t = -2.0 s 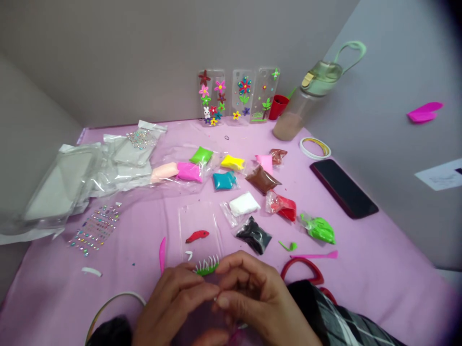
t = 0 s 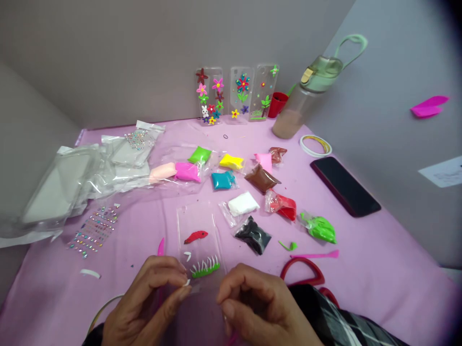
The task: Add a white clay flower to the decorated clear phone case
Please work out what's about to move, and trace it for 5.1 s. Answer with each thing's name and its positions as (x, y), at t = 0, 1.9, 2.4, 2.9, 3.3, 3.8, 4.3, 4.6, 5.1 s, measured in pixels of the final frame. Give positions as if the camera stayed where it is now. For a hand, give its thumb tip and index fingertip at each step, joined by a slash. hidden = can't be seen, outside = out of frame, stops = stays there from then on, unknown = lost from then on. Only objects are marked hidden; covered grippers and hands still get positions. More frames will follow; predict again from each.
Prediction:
small white clay petal: (187, 283) hidden (180, 275) (180, 296) (181, 289) (181, 280) (190, 259) stops
right hand: (214, 305)/(218, 309) (216, 313)/(217, 316) (217, 314)/(219, 318) (202, 314)/(222, 313) (183, 299)/(182, 285) (180, 283)/(181, 288) (196, 260)/(191, 266) stops

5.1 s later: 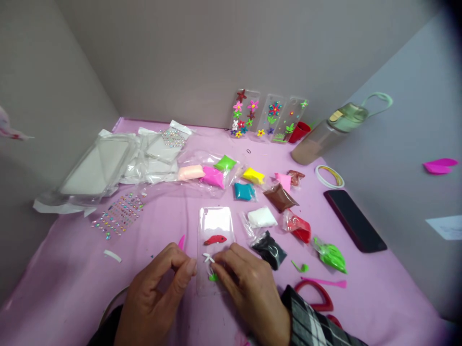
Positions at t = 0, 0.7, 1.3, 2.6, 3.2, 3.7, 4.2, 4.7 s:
small white clay petal: hidden hidden hidden hidden (230, 273) (236, 273) (239, 264) (236, 267)
small white clay piece: hidden hidden hidden (219, 288) (186, 268) (204, 272) (194, 270) (197, 268)
left hand: (191, 259)/(184, 287) (188, 260)/(186, 283) (223, 290)/(237, 286) (209, 288)/(220, 290) (187, 267)/(187, 268) (206, 274)/(203, 270) (200, 273)/(190, 268) (200, 268)/(195, 258)
right hand: (215, 262)/(211, 269) (218, 260)/(212, 258) (225, 290)/(212, 243) (219, 288)/(222, 295) (229, 283)/(230, 286) (234, 275)/(224, 273) (236, 264)/(238, 268) (240, 259)/(233, 256)

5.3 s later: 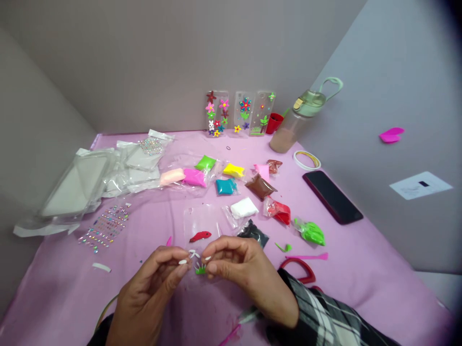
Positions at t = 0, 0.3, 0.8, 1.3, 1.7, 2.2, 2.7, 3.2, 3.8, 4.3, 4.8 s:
small white clay petal: (208, 259) (207, 260) (200, 272) (205, 265) (209, 260) hidden hidden hidden hidden (206, 265) (209, 257)
small white clay piece: (183, 261) (188, 270) (197, 274) (201, 272) (179, 261) (179, 264) (178, 267) (178, 270) (174, 274) (179, 266) (179, 266)
left hand: (188, 262)/(186, 256) (189, 267)/(190, 275) (195, 273)/(201, 278) (193, 273)/(197, 276) (178, 262)/(182, 262) (183, 268)/(184, 267) (178, 268)/(180, 283) (183, 266)/(181, 274) (171, 265)/(180, 281) (182, 265)/(175, 253) (180, 266)/(172, 256)
right hand: (201, 269)/(201, 260) (202, 265)/(202, 265) (194, 279)/(200, 273) (210, 284)/(211, 279) (208, 263)/(203, 261) (210, 257)/(205, 261) (213, 250)/(218, 266) (208, 263)/(213, 263) (206, 255)/(211, 271) (203, 264)/(207, 265) (202, 263)/(200, 259)

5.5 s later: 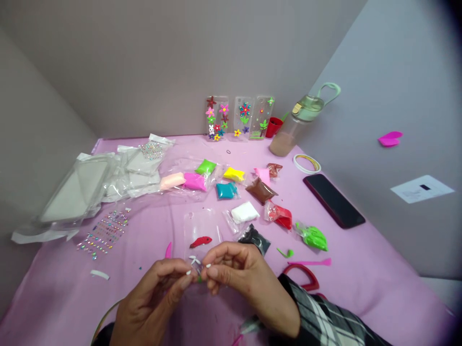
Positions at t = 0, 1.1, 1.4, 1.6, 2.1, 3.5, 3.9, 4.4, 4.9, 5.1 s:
small white clay petal: (208, 266) (210, 262) (208, 263) (207, 264) hidden (199, 255) (198, 251) (197, 257) stops
small white clay piece: (188, 273) (180, 268) (185, 271) (183, 276) (180, 265) (179, 261) stops
left hand: (188, 273)/(189, 270) (181, 269)/(180, 269) (181, 268)/(182, 274) (177, 270)/(179, 285) (178, 266)/(178, 264) (172, 263)/(177, 263) (172, 260)/(177, 260) (175, 257)/(177, 258) (174, 260)/(177, 260) (175, 260)/(178, 261)
right hand: (205, 270)/(202, 267) (202, 269)/(205, 267) (206, 257)/(212, 275) (201, 267)/(204, 267) (198, 259)/(204, 264) (198, 257)/(195, 261) (197, 252)/(199, 262) (198, 258)/(190, 260) stops

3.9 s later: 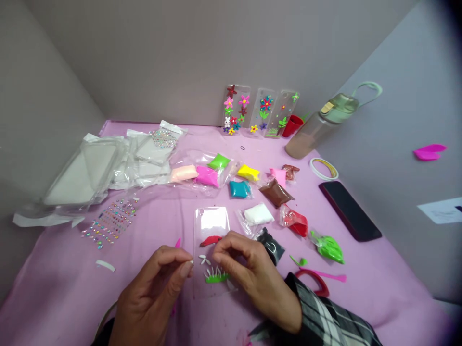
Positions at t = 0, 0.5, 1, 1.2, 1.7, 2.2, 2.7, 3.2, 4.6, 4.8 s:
right hand: (211, 255)/(213, 266) (210, 260)/(203, 262) (210, 258)/(203, 261) (212, 258)/(204, 261) (211, 258)/(204, 262) (212, 256)/(207, 265) (212, 256)/(206, 265) (212, 257)/(206, 262) (213, 253)/(206, 253) (212, 253)/(205, 255)

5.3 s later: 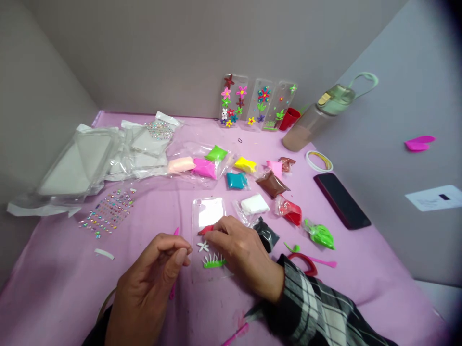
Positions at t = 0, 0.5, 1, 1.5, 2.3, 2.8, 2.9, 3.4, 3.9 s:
plastic bag of black clay: (266, 234) (266, 234) (266, 234) (265, 234) (250, 266) (236, 251) (238, 252) (242, 259) (245, 274)
left hand: (182, 247)/(187, 251) (183, 248)/(187, 251) (168, 252)/(168, 245) unknown
right hand: (215, 241)/(204, 241) (213, 241)/(201, 239) (209, 246)/(209, 248) (265, 247)/(275, 252) (274, 297)/(274, 286) (248, 289)/(259, 307) (253, 291)/(261, 310) (266, 302)/(278, 323) (256, 316)/(258, 268)

